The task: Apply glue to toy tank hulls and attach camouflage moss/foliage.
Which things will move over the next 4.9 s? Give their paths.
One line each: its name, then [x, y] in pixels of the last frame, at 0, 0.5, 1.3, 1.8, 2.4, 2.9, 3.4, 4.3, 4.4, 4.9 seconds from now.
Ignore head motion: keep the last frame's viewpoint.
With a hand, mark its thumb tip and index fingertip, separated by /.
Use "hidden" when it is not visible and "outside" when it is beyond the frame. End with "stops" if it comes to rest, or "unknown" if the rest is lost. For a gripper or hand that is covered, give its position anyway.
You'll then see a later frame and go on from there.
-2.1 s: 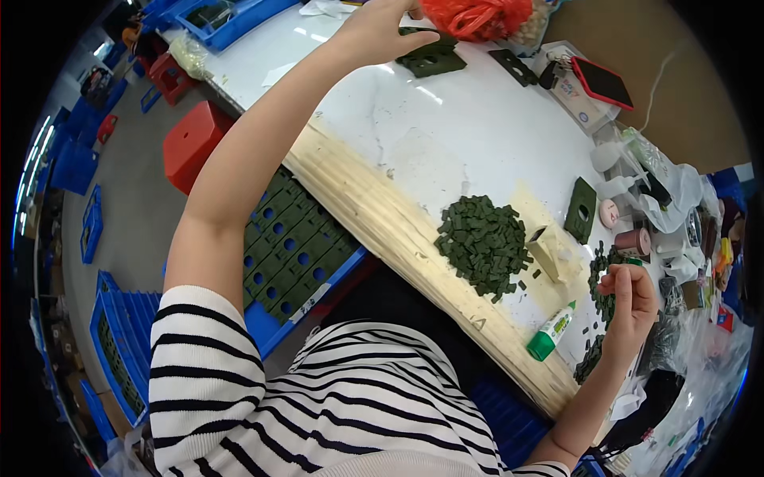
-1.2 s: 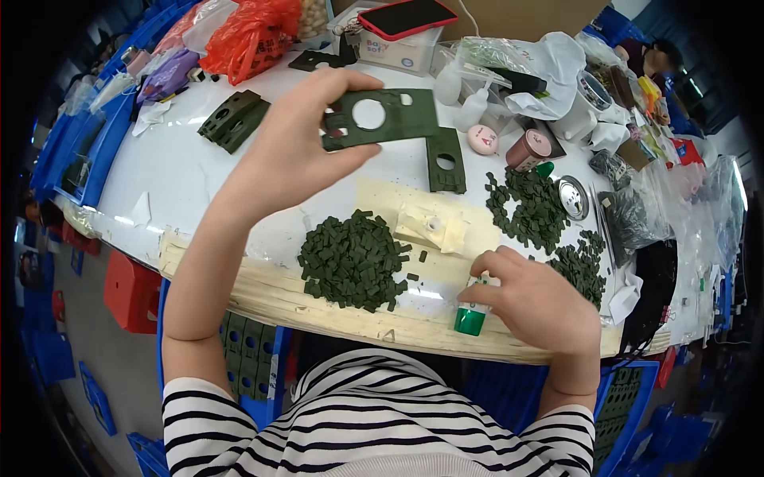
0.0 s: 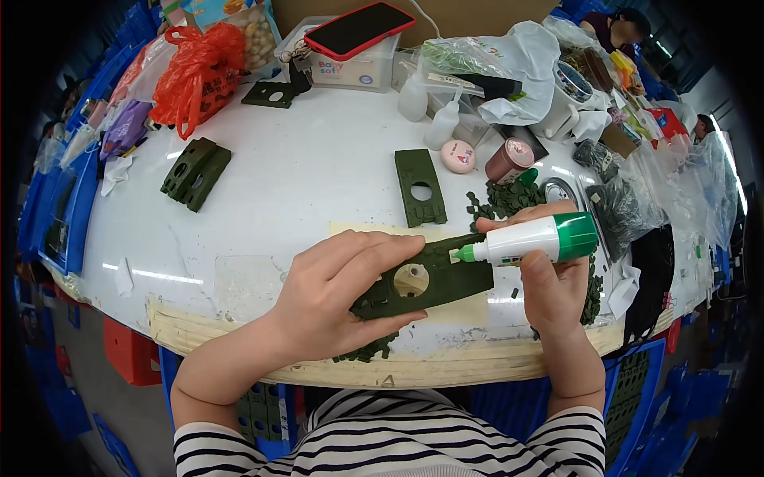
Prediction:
white and green glue bottle: [529, 242] [528, 243] [527, 242] [526, 242] [525, 242] [529, 240] [527, 243] [523, 252] [523, 257] [494, 284]
green toy tank hull: [424, 278] [424, 278] [423, 276] [424, 275] [423, 275] [423, 274] [421, 274] [399, 255] [393, 249] [422, 340]
left hand: [411, 309]/[420, 242] [412, 307]/[419, 241] [411, 307]/[421, 240] [412, 307]/[421, 240] [411, 307]/[421, 240] [411, 307]/[418, 239] [411, 308]/[418, 239] [401, 306]/[375, 204] [393, 290]/[381, 190] [421, 352]/[448, 279]
right hand: [533, 258]/[518, 223] [531, 261]/[520, 219] [520, 258]/[524, 219] [522, 254]/[523, 221] [518, 254]/[522, 220] [539, 255]/[518, 221] [523, 260]/[517, 225] [554, 263]/[508, 232] [551, 273]/[505, 238] [482, 320]/[480, 257]

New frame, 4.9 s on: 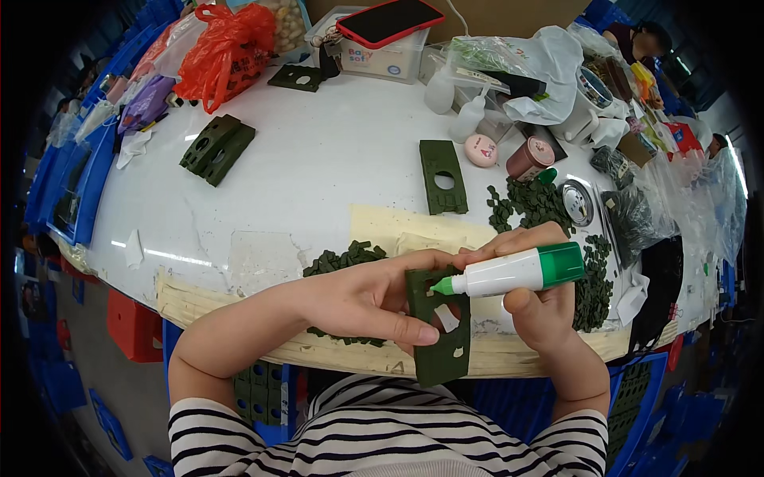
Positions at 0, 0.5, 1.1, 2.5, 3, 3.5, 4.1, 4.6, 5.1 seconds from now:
white and green glue bottle: [513, 272] [507, 272] [505, 271] [504, 273] [537, 251] [531, 254] [536, 251] [530, 255] [572, 236]
left hand: [439, 335]/[468, 267] [430, 338]/[464, 270] [432, 337]/[464, 269] [430, 338]/[463, 272] [434, 337]/[467, 257] [437, 335]/[466, 253] [432, 335]/[468, 255] [435, 333]/[466, 256] [429, 330]/[465, 250]
right hand: [502, 304]/[503, 244] [494, 299]/[498, 246] [495, 299]/[497, 245] [497, 301]/[494, 249] [540, 269]/[527, 230] [527, 270]/[523, 233] [542, 272]/[528, 232] [532, 273]/[530, 232] [608, 242]/[563, 220]

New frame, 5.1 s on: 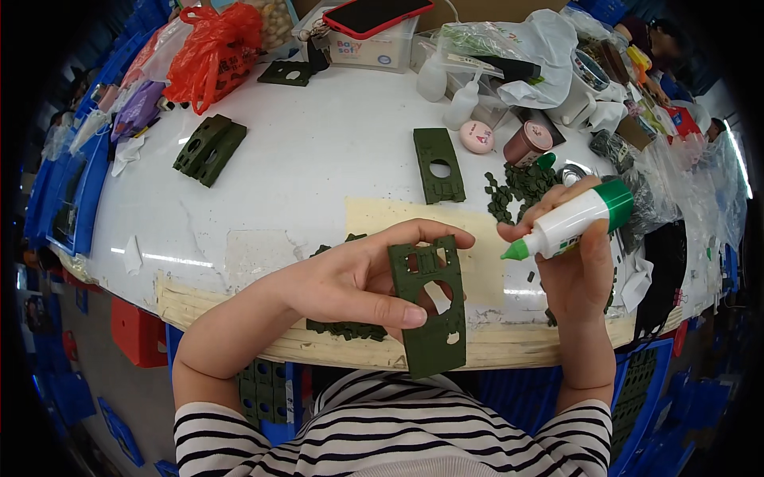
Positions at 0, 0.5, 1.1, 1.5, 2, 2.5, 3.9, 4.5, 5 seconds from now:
white and green glue bottle: [571, 219] [485, 340] [524, 330] [518, 298] [554, 273] [544, 218] [534, 220] [533, 225] [542, 207]
green toy tank hull: [429, 306] [359, 172] [314, 168] stops
green toy tank hull: [204, 145] [204, 145] [204, 145] [208, 141] [208, 137] [424, 245] [424, 249] [423, 249] [420, 237]
left hand: [426, 324]/[460, 239] [340, 156]/[355, 116] [302, 134]/[284, 116] [211, 147]/[189, 130] [213, 156]/[189, 133] [407, 273]/[426, 205] [408, 281]/[424, 211] [408, 282]/[420, 209] [414, 283]/[395, 178]
right hand: [608, 225]/[560, 203] [491, 329]/[489, 334] [472, 330]/[537, 313] [463, 302]/[529, 273] [501, 296]/[560, 237] [555, 233]/[534, 198] [533, 237]/[528, 196] [523, 242]/[527, 201] [566, 212]/[529, 187]

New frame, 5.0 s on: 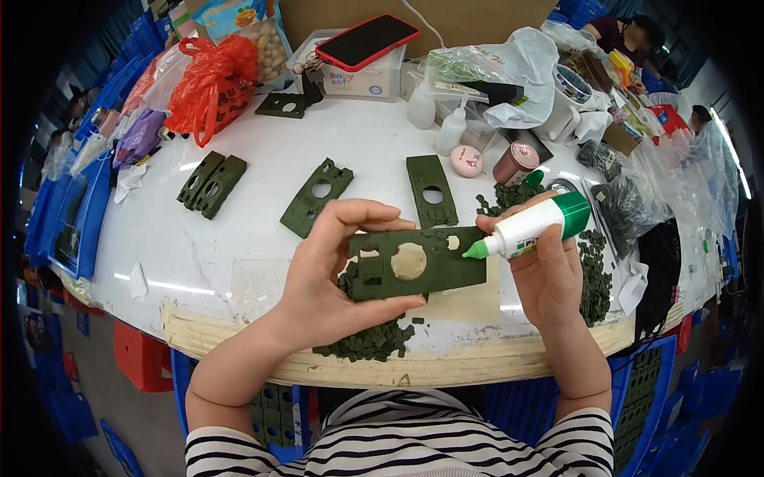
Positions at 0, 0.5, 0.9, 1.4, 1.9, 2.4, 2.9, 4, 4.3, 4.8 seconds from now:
white and green glue bottle: [531, 227] [523, 256] [504, 261] [502, 261] [504, 257] [502, 264] [508, 257] [528, 248] stops
green toy tank hull: [419, 261] [429, 306] [436, 318] [436, 318] [436, 318] [433, 317] [433, 317] [428, 312] stops
left hand: [415, 305]/[393, 208] [415, 290]/[437, 260] [425, 307]/[445, 273] [425, 309]/[445, 275] [426, 309]/[445, 275] [421, 306]/[444, 269] [423, 306]/[443, 270] [417, 301]/[443, 250] stops
right hand: [554, 229]/[519, 208] [531, 277]/[513, 230] [509, 282]/[495, 239] [509, 281]/[495, 240] [516, 275]/[494, 239] [495, 288]/[489, 243] [512, 277]/[500, 237] [534, 265]/[522, 226] [541, 268]/[520, 228] [536, 272]/[514, 230]

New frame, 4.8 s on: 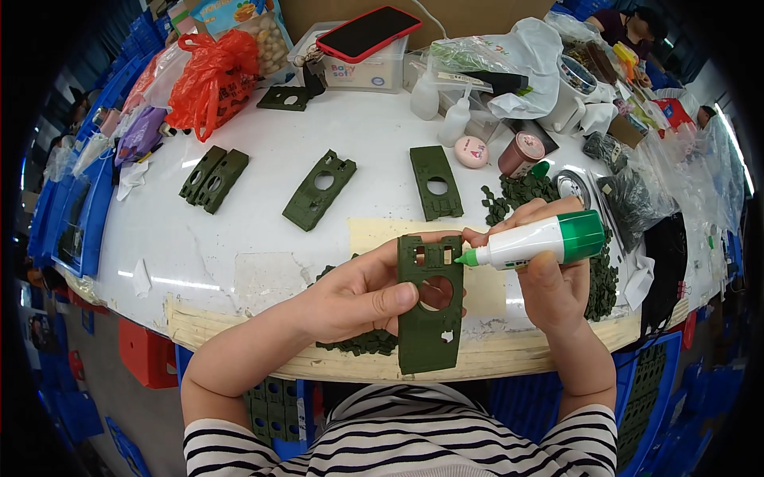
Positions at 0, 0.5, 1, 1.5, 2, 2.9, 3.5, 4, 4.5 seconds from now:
white and green glue bottle: [535, 242] [548, 229] [556, 230] [553, 232] [562, 229] [560, 238] [536, 245] [528, 246] [522, 246]
green toy tank hull: [430, 303] [427, 298] [266, 172] [293, 186] stops
green toy tank hull: [223, 181] [223, 181] [223, 181] [221, 173] [221, 173] [420, 273] [412, 269] [424, 283] [423, 282]
left hand: [417, 286]/[448, 240] [411, 277]/[447, 232] [262, 148]/[264, 141] [241, 161]/[230, 156] [224, 201]/[204, 188] [400, 293]/[422, 231] [404, 295]/[412, 232] [416, 308]/[426, 249] [415, 311]/[421, 249]
right hand: [543, 264]/[520, 221] [575, 237]/[538, 212] [586, 238]/[553, 212] [578, 240]/[550, 210] [590, 240]/[560, 206] [588, 259]/[546, 211] [544, 267]/[525, 219] [523, 266]/[523, 220] [515, 266]/[512, 224]

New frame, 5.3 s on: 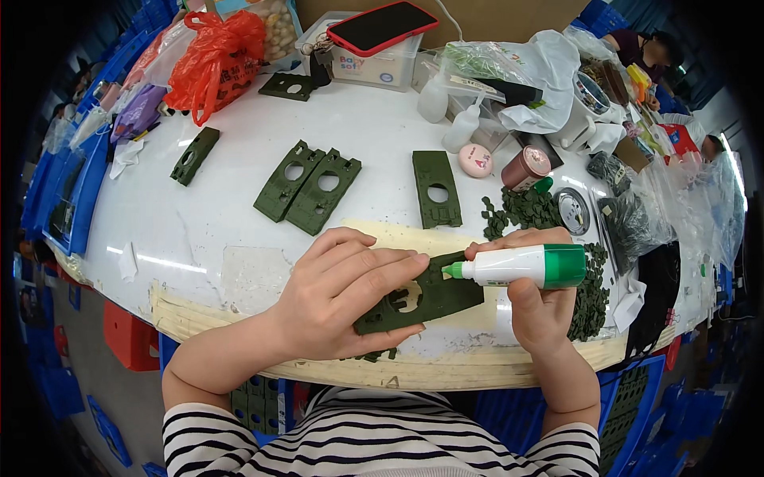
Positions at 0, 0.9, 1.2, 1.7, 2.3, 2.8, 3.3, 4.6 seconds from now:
white and green glue bottle: [518, 266] [524, 261] [522, 266] [519, 270] [523, 260] [548, 262] [496, 289] [493, 297]
green toy tank hull: [418, 295] [418, 293] [415, 290] [416, 289] [413, 286] [408, 294] [422, 336] [418, 337]
left hand: [405, 322]/[419, 261] [406, 322]/[419, 258] [405, 322]/[416, 254] [405, 321]/[417, 255] [407, 322]/[408, 244] [395, 281]/[426, 230] [419, 327]/[447, 276] [417, 326]/[451, 280]
right hand: [507, 288]/[506, 244] [525, 278]/[515, 239] [520, 286]/[513, 243] [505, 289]/[510, 246] [533, 279]/[516, 240] [565, 283]/[535, 239] [484, 316]/[486, 262] [487, 329]/[488, 268]

